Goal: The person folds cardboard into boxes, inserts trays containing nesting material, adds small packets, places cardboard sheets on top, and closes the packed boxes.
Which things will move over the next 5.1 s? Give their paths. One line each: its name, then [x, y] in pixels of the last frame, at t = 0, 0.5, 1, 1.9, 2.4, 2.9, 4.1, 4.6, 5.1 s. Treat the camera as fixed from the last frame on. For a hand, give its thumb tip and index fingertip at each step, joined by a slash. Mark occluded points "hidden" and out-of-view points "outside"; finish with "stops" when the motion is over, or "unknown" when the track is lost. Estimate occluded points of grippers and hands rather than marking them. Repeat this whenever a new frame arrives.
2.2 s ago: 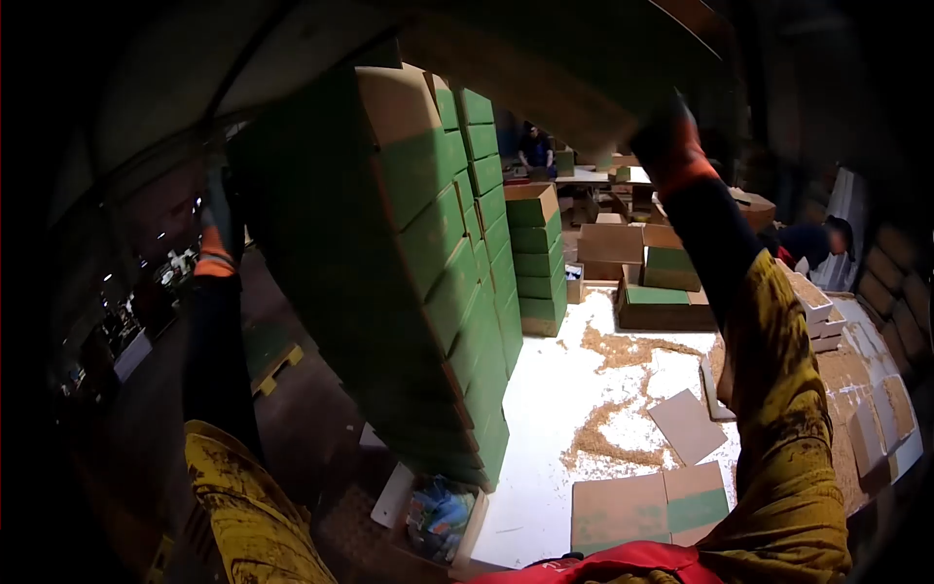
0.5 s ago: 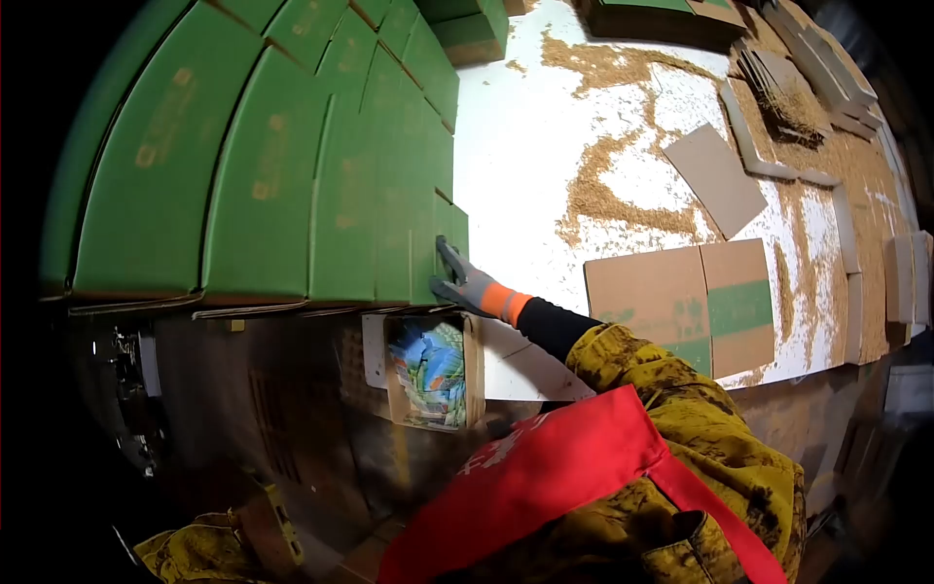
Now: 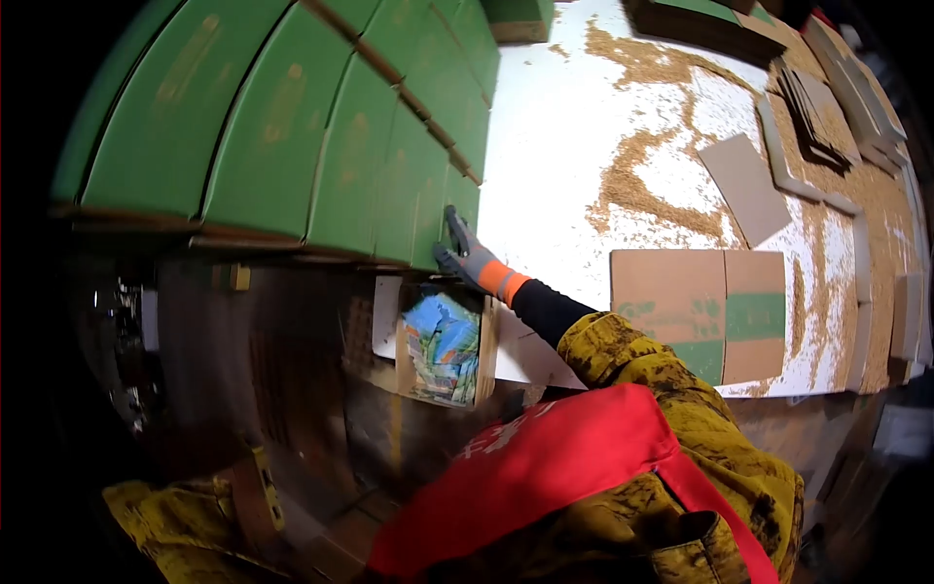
tall stack of green boxes: [285, 153] [297, 159] [389, 179] stops
green and brown cardboard box: [698, 314] [698, 314] [698, 314] [731, 368] [637, 190] [728, 346] [853, 336] [870, 370] [884, 367]
small carton of blue packets: [444, 346] [444, 346] [444, 346] [444, 346] [446, 338] [437, 328] [693, 356] [692, 347] [692, 347]
left hand: [420, 398]/[414, 383] [416, 388]/[413, 372] [351, 370]/[384, 312] [561, 347]/[563, 318] [442, 402]/[429, 380] [446, 378]/[434, 366] [703, 420]/[676, 406] [816, 396]/[823, 376] [806, 375]/[809, 340]
right hand: [434, 250]/[453, 210] [431, 252]/[448, 213] [569, 313]/[582, 277] [811, 381]/[807, 365] [676, 265]/[679, 263] [763, 440]/[770, 420] [887, 375]/[889, 365] [870, 424]/[869, 417] [891, 382]/[891, 352]

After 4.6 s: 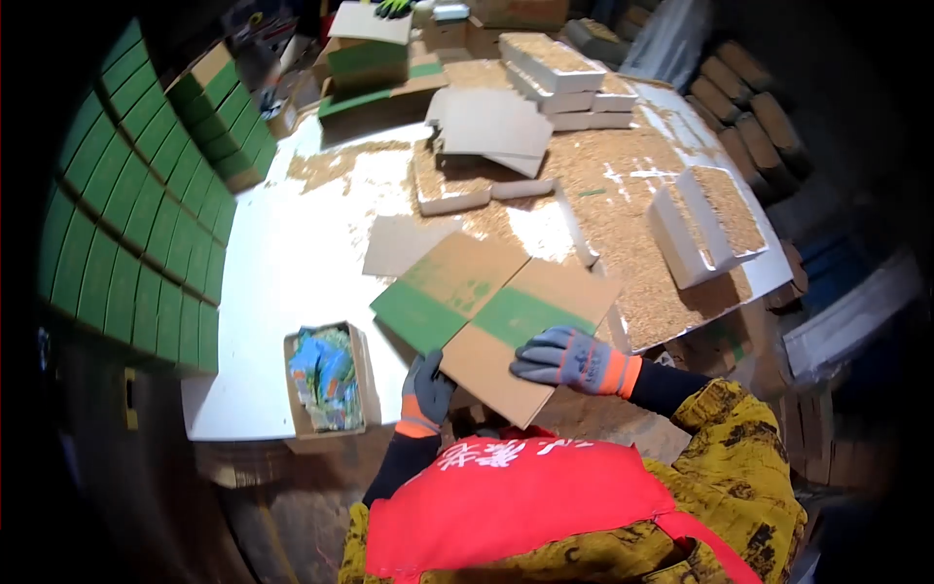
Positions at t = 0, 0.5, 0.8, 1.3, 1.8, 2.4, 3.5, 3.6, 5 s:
green and brown cardboard box: [493, 318] [471, 303] [432, 330] [489, 319] [486, 334] [479, 335] [457, 333] [458, 339] [483, 330]
white foam tray of husks: [721, 215] [721, 215] [721, 215] [721, 215] [721, 215] [721, 215] [725, 232] [724, 239] [487, 343]
left hand: [447, 377]/[443, 354] [424, 361]/[403, 328] [453, 346]/[444, 311] [402, 403]/[402, 366] [528, 342]/[536, 320] [417, 333]/[386, 316] [382, 326]/[364, 316] [383, 323]/[363, 314] [310, 421]/[298, 413]
right hand: [553, 376]/[519, 368] [527, 311]/[515, 281] [486, 378]/[474, 330] [584, 238]/[613, 198] [544, 344]/[522, 309] [541, 262]/[536, 262] [751, 266]/[748, 265] [753, 271]/[750, 269] [533, 317]/[533, 310]

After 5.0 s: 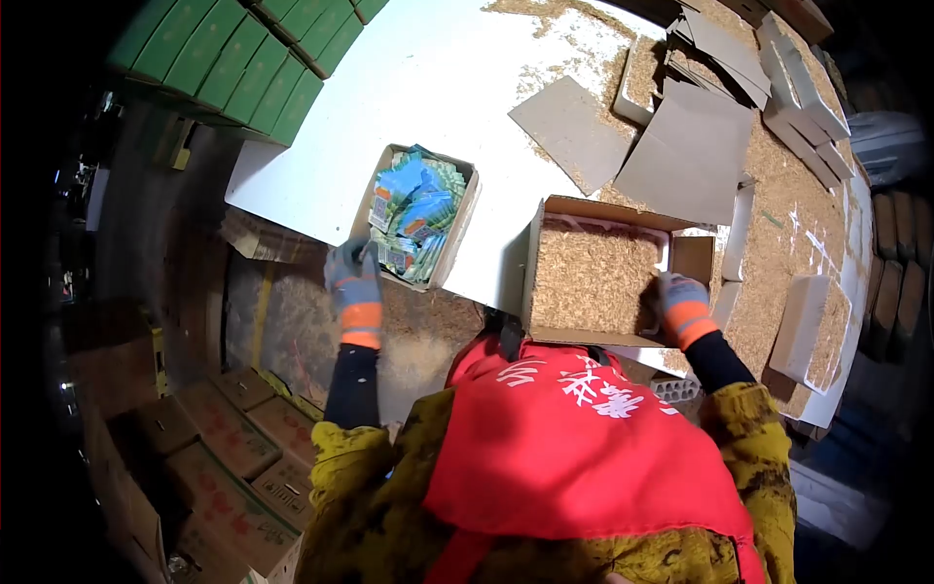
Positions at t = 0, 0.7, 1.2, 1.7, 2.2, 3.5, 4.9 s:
green and brown cardboard box: [613, 274] [613, 274] [613, 274] [615, 278] [609, 278] [360, 58] [405, 73]
small printed packet: hidden [405, 240] [609, 282] hidden hidden hidden hidden
thin cardboard sheet: [689, 158] [698, 147] [743, 179] [609, 272] hidden hidden hidden
left hand: [369, 256]/[359, 240] [366, 245]/[368, 237] [583, 293]/[600, 273] [557, 255]/[556, 231] [583, 269]/[554, 237] [449, 236]/[444, 199] [315, 133]/[324, 133]
right hand: [661, 297]/[665, 289] [686, 175]/[730, 168] [758, 193]/[766, 182] [625, 332]/[615, 301] [645, 281]/[656, 259] [413, 50]/[432, 47] [446, 81]/[476, 81]

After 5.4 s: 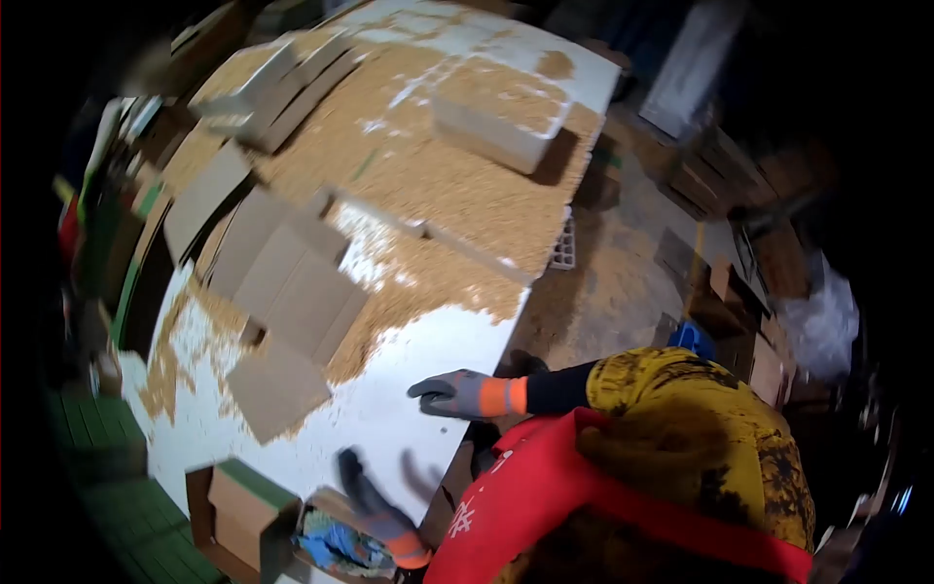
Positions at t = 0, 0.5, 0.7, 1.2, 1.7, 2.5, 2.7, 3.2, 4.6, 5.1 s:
bundle of flattened cartons: hidden [580, 157] [580, 157] [580, 157] [580, 161] [591, 166] [614, 170] [661, 187] [424, 418] [424, 418]
pink plastic strap: hidden hidden hidden [565, 146] [565, 146] [584, 155] [604, 155] [657, 185] [396, 495] [341, 510]
clear plastic strap: hidden hidden hidden [598, 158] [598, 158] [607, 162] [634, 162] [672, 156] [435, 380] [347, 467]
left hand: [360, 476]/[344, 458] [601, 307]/[587, 301] [608, 272]/[600, 270] [556, 173]/[557, 182] [524, 165]/[522, 166] [556, 181]/[552, 185] [580, 181]/[572, 184] [661, 224]/[644, 224] [365, 516]/[333, 524] [282, 486]/[277, 472]
right hand: [426, 411]/[414, 396] [652, 280]/[647, 281] [675, 246]/[666, 249] [664, 201]/[657, 207] [618, 175]/[608, 177] [628, 156]/[624, 161] [647, 161]/[643, 165] [676, 148]/[670, 153] [378, 324]/[354, 298] [255, 405]/[259, 409]

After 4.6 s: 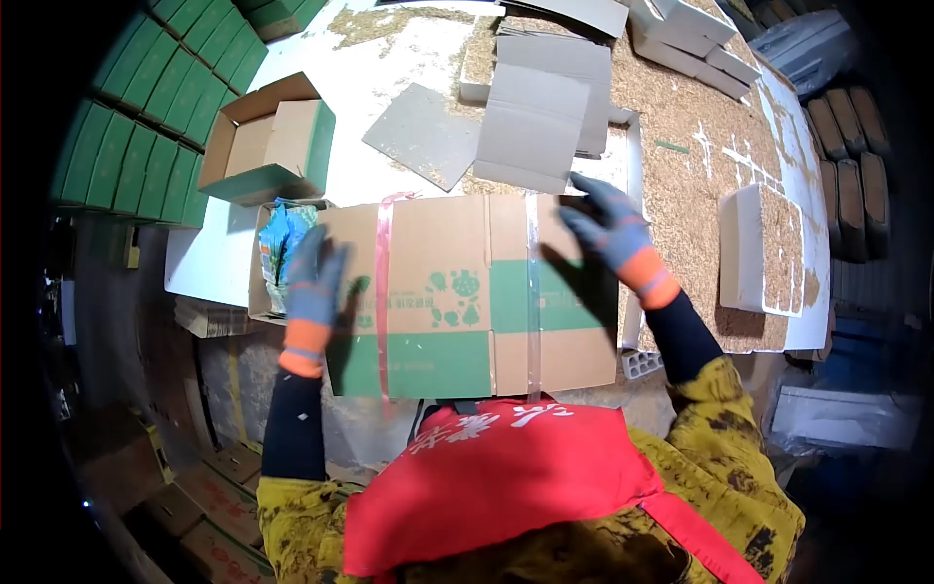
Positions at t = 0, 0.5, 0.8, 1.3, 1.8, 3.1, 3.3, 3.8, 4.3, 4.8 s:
pink plastic strap: [384, 292] [357, 240] [267, 361] [163, 484] hidden hidden hidden hidden hidden hidden
clear plastic strap: [533, 292] [439, 231] [236, 310] [161, 464] hidden hidden hidden hidden hidden hidden
green and brown cardboard box: hidden hidden hidden hidden [481, 268] [353, 330] [407, 332] [426, 301] [434, 282] [438, 342]
left hand: [347, 267]/[325, 236] [363, 166]/[372, 157] [246, 278]/[254, 264] [177, 508]/[184, 525] [298, 295]/[299, 278] [294, 485]/[274, 411] [313, 488]/[302, 419] [134, 371]/[115, 341] [332, 352]/[306, 306] [245, 374]/[187, 311]
right hand: [571, 217]/[580, 184] [466, 109]/[454, 115] [251, 240]/[249, 221] [350, 301]/[349, 270] [603, 289]/[628, 273] [283, 437]/[139, 298] [383, 395]/[298, 275] [586, 549]/[606, 556] [456, 429]/[417, 398] [640, 293]/[591, 267]

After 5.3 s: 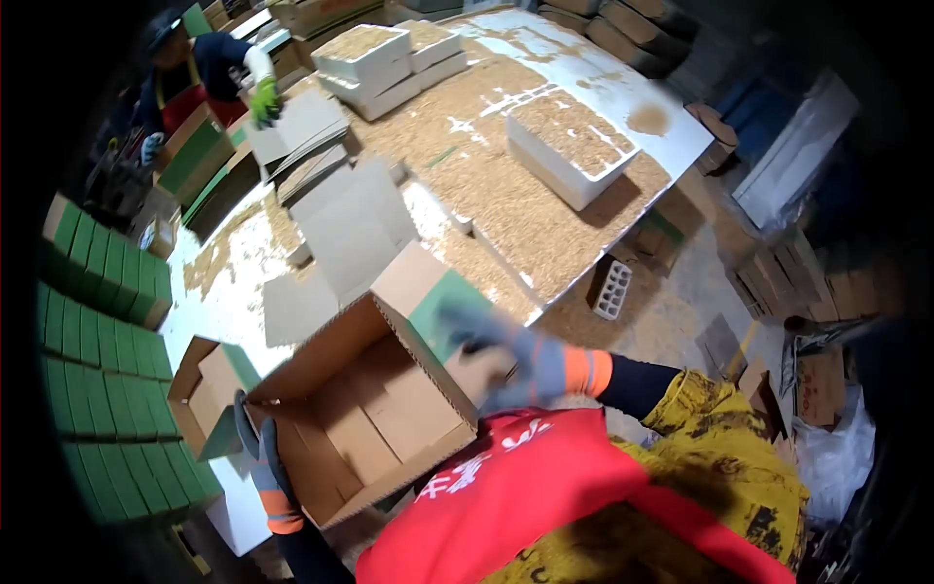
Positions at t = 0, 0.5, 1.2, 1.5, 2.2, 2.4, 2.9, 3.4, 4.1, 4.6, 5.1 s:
green and brown cardboard box: [362, 412] [363, 398] [332, 404] [350, 386] [377, 382] [377, 382] [377, 382] [377, 382] [307, 383] [193, 384] [181, 403]
white foam tray of husks: [572, 146] [584, 152] [408, 288] [344, 387] [383, 381] [383, 381] [383, 381] hidden hidden hidden hidden
small printed packet: hidden hidden hidden hidden hidden [275, 472] [233, 470] hidden hidden hidden hidden
thin cardboard sheet: [347, 251] [347, 251] [347, 251] [347, 251] [347, 251] [341, 244] [331, 187] [339, 415] hidden hidden hidden
left hand: [269, 437]/[255, 408] [278, 438]/[266, 417] [267, 418]/[257, 394] [247, 428]/[242, 402] [280, 472]/[279, 477] [276, 471]/[277, 483] [241, 482]/[239, 478] [279, 475]/[257, 454] [281, 424]/[239, 416] [196, 462]/[208, 439] [215, 484]/[204, 464]
right hand: [500, 372]/[477, 310] [626, 172]/[626, 170] [512, 282]/[488, 240] [340, 398]/[336, 327] [374, 214]/[389, 199] [367, 245]/[375, 217] [361, 153]/[360, 148] [397, 431]/[381, 425] [345, 306]/[334, 282] [203, 354]/[214, 336] [230, 343]/[231, 310]

